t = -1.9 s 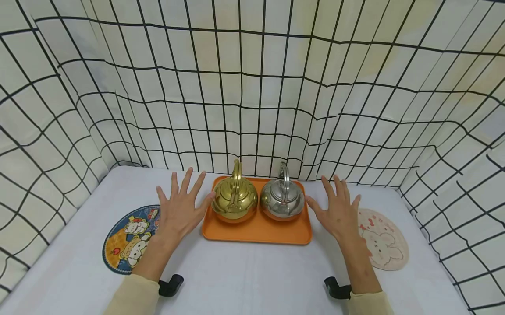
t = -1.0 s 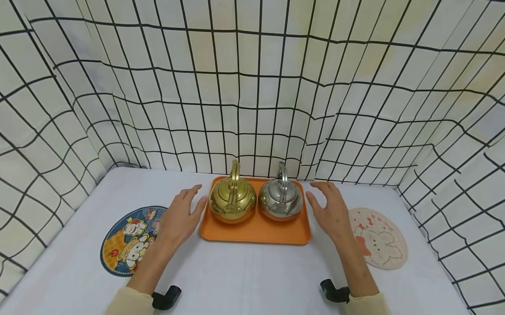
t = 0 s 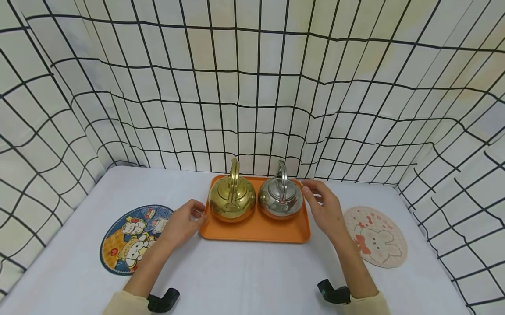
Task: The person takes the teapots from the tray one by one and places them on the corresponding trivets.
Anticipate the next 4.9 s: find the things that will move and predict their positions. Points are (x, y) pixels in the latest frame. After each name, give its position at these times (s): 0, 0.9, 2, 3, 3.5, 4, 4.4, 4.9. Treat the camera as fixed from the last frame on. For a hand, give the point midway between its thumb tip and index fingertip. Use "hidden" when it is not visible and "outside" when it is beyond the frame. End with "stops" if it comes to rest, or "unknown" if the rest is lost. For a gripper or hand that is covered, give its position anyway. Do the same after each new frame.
left hand: (197, 212) (200, 221) stops
right hand: (292, 185) (281, 189) (274, 193) (269, 189) (269, 190) (272, 189) (277, 187) (281, 187)

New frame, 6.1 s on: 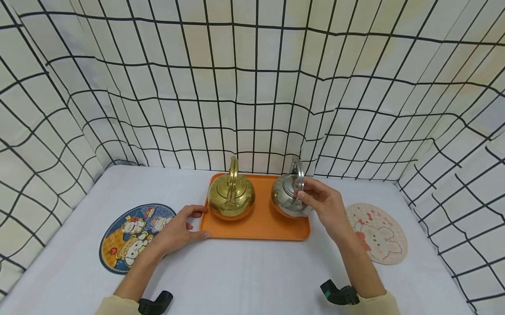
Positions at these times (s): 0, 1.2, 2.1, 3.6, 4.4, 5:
silver teapot: (293, 195) (299, 198) (304, 199) (315, 202) (321, 205) (328, 205)
right hand: (287, 187) (294, 188) (298, 189) (311, 192) (318, 196) (325, 198)

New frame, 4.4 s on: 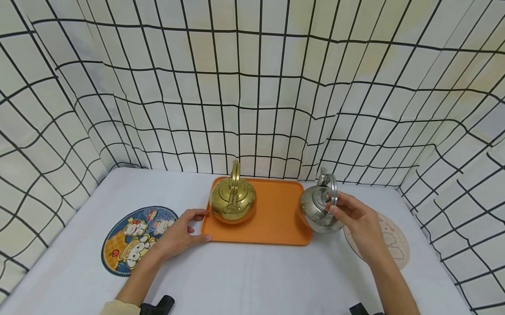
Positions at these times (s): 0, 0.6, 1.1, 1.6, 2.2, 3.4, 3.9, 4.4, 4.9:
silver teapot: (323, 208) (329, 209) (333, 210) (338, 212) (345, 214) (357, 218) (364, 219) (370, 222) (378, 226)
right hand: (319, 200) (326, 201) (331, 202) (337, 203) (343, 206) (358, 209) (364, 210) (373, 213) (380, 216)

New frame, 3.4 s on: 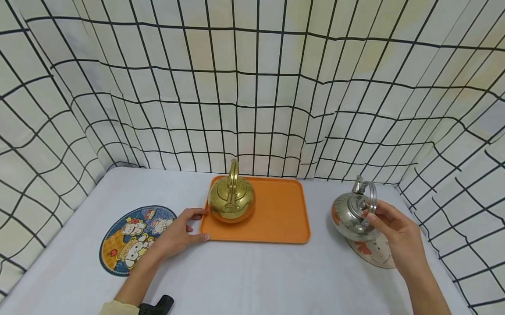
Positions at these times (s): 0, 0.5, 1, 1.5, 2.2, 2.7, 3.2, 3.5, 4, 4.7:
silver teapot: (356, 216) (362, 217) (369, 221) (376, 224) (380, 229) stops
right hand: (356, 208) (362, 208) (371, 211) (379, 214) (387, 216) (389, 221) (392, 223) (392, 223) (395, 221) (398, 207)

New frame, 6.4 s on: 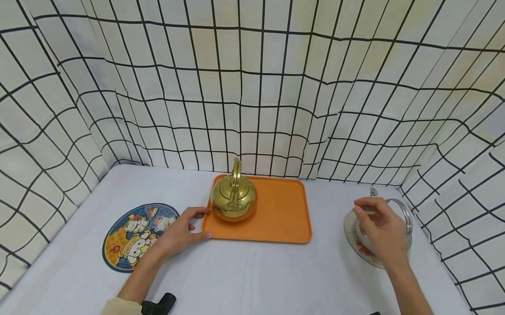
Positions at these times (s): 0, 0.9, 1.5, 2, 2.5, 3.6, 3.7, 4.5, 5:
left hand: (202, 222) (202, 222) (202, 223) (202, 223) (202, 222) (202, 222) (202, 222) (202, 222) (195, 207)
right hand: (344, 205) (326, 208) (316, 211) (307, 210) (303, 211) (295, 219) stops

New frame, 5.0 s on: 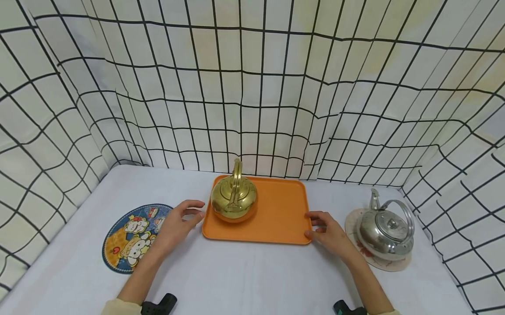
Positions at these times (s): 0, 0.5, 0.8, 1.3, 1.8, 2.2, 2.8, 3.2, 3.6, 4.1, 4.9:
left hand: (195, 208) (197, 194) (200, 190) (207, 190) (212, 191) (218, 194) (222, 194) (225, 193) (227, 191) stops

